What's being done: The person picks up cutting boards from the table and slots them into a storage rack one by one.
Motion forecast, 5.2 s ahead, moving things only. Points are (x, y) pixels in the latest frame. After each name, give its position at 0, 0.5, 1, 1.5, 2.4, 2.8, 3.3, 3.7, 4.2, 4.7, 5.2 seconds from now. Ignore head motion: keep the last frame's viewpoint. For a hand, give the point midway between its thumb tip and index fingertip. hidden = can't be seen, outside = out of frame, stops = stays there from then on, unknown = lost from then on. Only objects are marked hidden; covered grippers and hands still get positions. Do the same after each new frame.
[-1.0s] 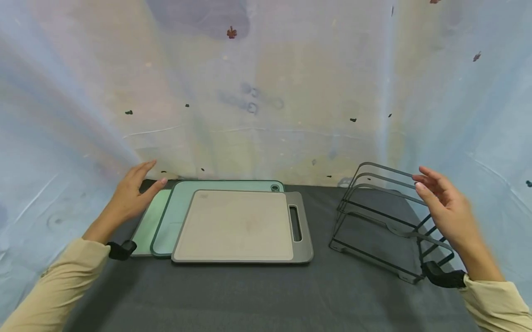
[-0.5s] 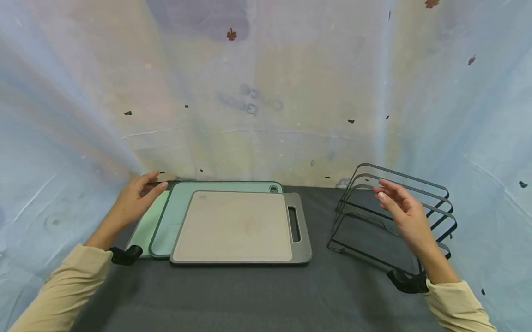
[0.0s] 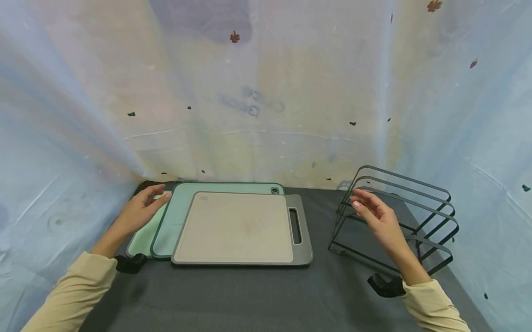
left hand: (162, 190) (169, 199) (174, 205) (176, 213) (180, 224) stops
right hand: (353, 198) (334, 205) (318, 212) (308, 218) (306, 227) (305, 229) (303, 233) stops

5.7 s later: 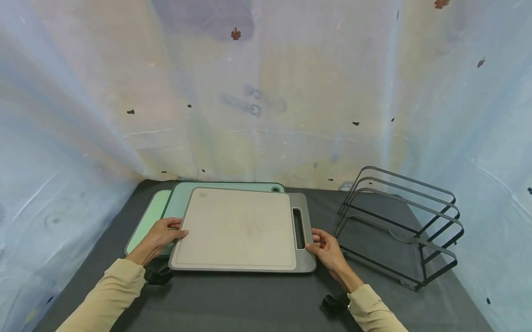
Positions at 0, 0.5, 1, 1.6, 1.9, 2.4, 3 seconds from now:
beige cutting board with grey handle: (243, 229) (241, 229) (239, 228) (245, 222) (245, 217) (249, 209) (256, 196)
left hand: (180, 228) (176, 226) (173, 223) (177, 216) (177, 210) (179, 202) (182, 190)
right hand: (304, 239) (304, 236) (305, 234) (312, 226) (315, 224) (319, 214) (328, 202)

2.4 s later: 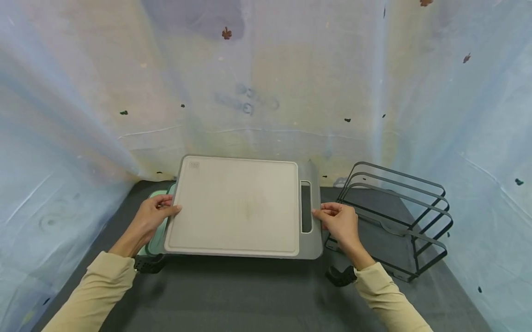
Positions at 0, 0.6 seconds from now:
beige cutting board with grey handle: (244, 207) (250, 194)
left hand: (174, 201) (176, 189)
right hand: (313, 210) (321, 198)

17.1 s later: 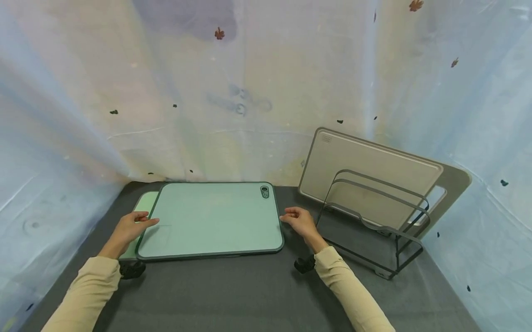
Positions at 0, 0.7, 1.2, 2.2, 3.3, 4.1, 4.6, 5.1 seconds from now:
teal cutting board with dark rim: (214, 219) (213, 219) (214, 220) (213, 219) (213, 217) (214, 214) (213, 210) (215, 207)
right hand: (280, 215) (276, 219) (275, 220) (273, 222) (274, 222) (275, 219) (277, 215) (280, 211)

